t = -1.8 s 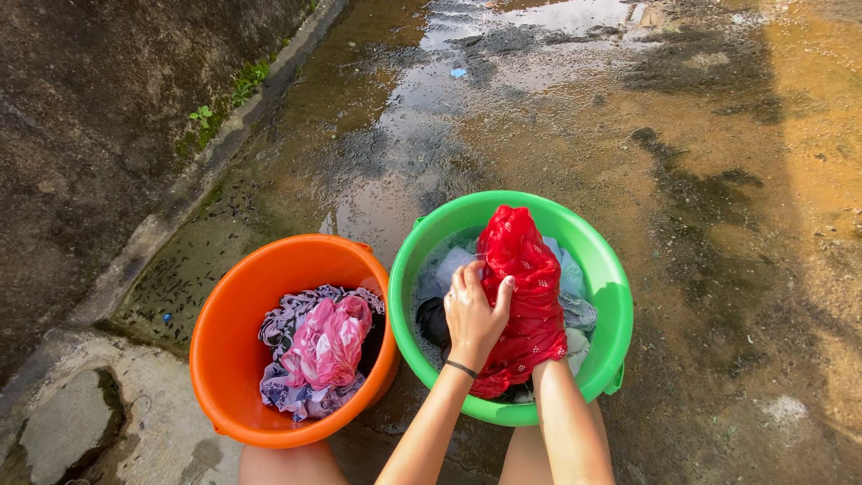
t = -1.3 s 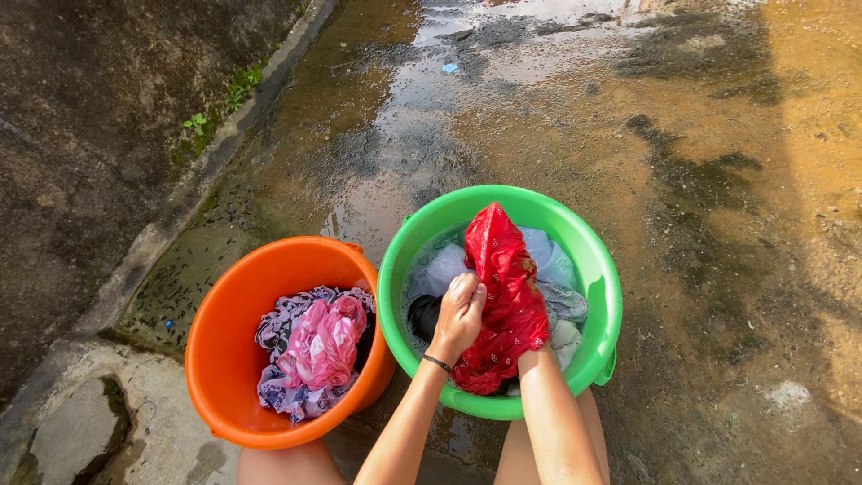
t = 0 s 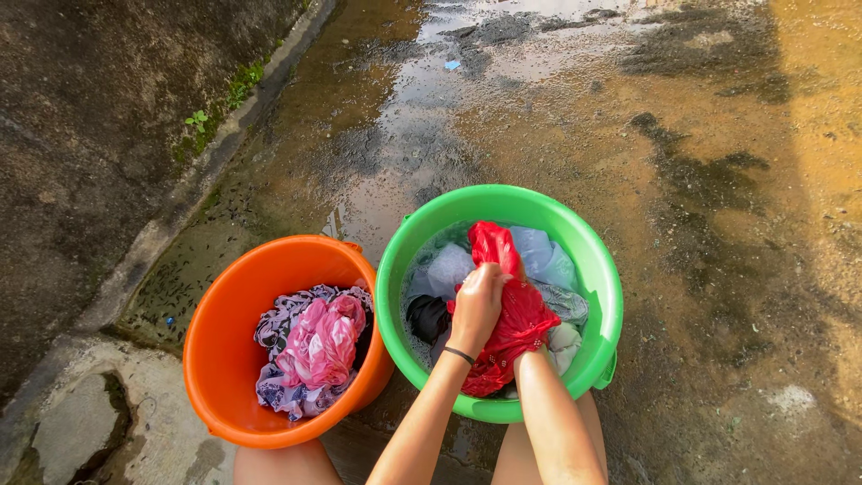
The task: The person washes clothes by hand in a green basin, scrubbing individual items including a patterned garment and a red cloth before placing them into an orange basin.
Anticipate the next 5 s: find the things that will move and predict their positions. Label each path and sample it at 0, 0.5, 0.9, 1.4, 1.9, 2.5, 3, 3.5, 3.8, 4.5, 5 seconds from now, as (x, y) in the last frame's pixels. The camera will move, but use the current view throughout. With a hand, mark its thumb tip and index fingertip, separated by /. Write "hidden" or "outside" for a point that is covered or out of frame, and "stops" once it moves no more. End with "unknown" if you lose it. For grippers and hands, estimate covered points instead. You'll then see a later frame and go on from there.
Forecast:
red patterned cloth: (510, 307) (498, 290) (500, 283) (486, 312) (475, 321) (471, 304) (469, 305) (471, 288) (477, 281) (461, 291) (468, 290)
left hand: (508, 277)/(500, 275) (532, 319)/(514, 331) (495, 352)/(509, 299) (456, 292)/(454, 276) (418, 284)/(420, 279) (420, 265)/(440, 263) (455, 289)/(453, 267) (437, 277)/(419, 256) (450, 252)/(451, 259) (418, 248)/(408, 253) (456, 261)/(423, 252)
right hand: (494, 279)/(489, 274) (494, 278)/(486, 273) (479, 257)/(471, 251) (474, 280)/(465, 274) (491, 308)/(478, 310) (481, 252)/(497, 251) (485, 279)/(480, 264) (522, 172)/(518, 178) (502, 191)/(504, 173) (486, 264)/(490, 247) (480, 250)/(485, 253)

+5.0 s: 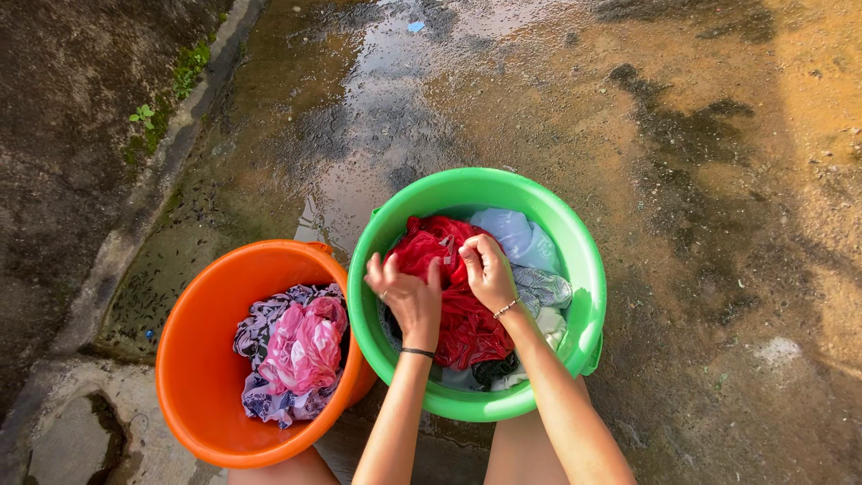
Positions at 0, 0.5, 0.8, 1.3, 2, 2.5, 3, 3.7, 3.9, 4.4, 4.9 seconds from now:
red patterned cloth: (451, 294) (452, 301) (442, 287) (447, 294) (447, 295) (435, 288) (460, 286) (450, 293) (447, 279) (452, 276) (464, 291)
left hand: (436, 263)/(400, 257) (445, 260)/(437, 254) (402, 215)/(403, 214) (432, 267)/(380, 224) (412, 259)/(390, 209) (416, 254)/(365, 179) (406, 266)/(390, 268) (474, 290)/(474, 247) (486, 313)/(482, 278) (474, 306)/(458, 290) (507, 357)/(502, 346)
right hand: (460, 250)/(467, 252) (455, 263)/(475, 236) (477, 244)/(480, 243) (463, 249)/(462, 240) (473, 253)/(473, 249) (448, 269)/(452, 265) (516, 224)/(515, 230) (450, 274)/(441, 282) (455, 254)/(445, 260) (461, 261)/(452, 263) (477, 279)/(468, 277)

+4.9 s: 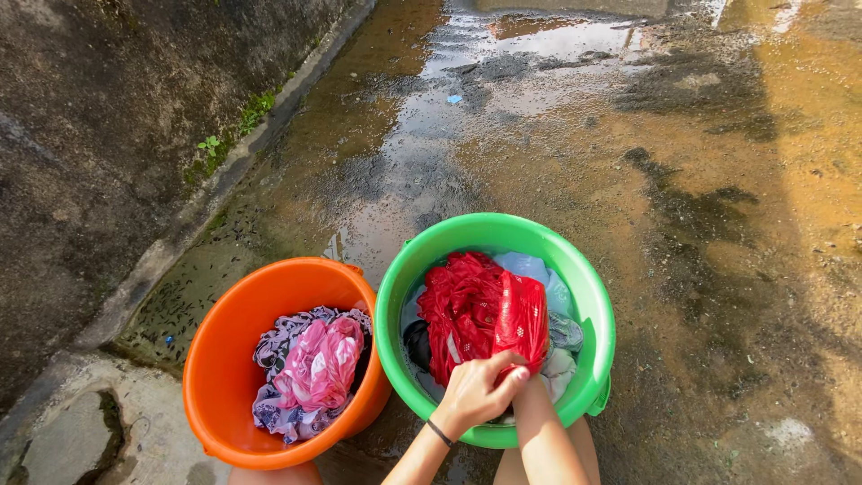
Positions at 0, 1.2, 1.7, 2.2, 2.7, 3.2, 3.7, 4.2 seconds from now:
red patterned cloth: (485, 313) (484, 294) (475, 302) (468, 300) (470, 311) (483, 336) (491, 312) (484, 316)
left hand: (523, 371)/(518, 362) (523, 306)/(507, 296) (515, 311)/(497, 313) (499, 325)/(498, 313) (377, 243)/(367, 243) (486, 268)/(481, 246) (462, 283)/(456, 245) (451, 327)/(450, 322)
right hand: (496, 307)/(488, 304) (489, 299)/(481, 289) (480, 310)/(470, 298) (487, 349)/(473, 335) (558, 322)/(549, 307) (503, 271)/(510, 263) (562, 289)/(567, 274) (512, 328)/(509, 294)

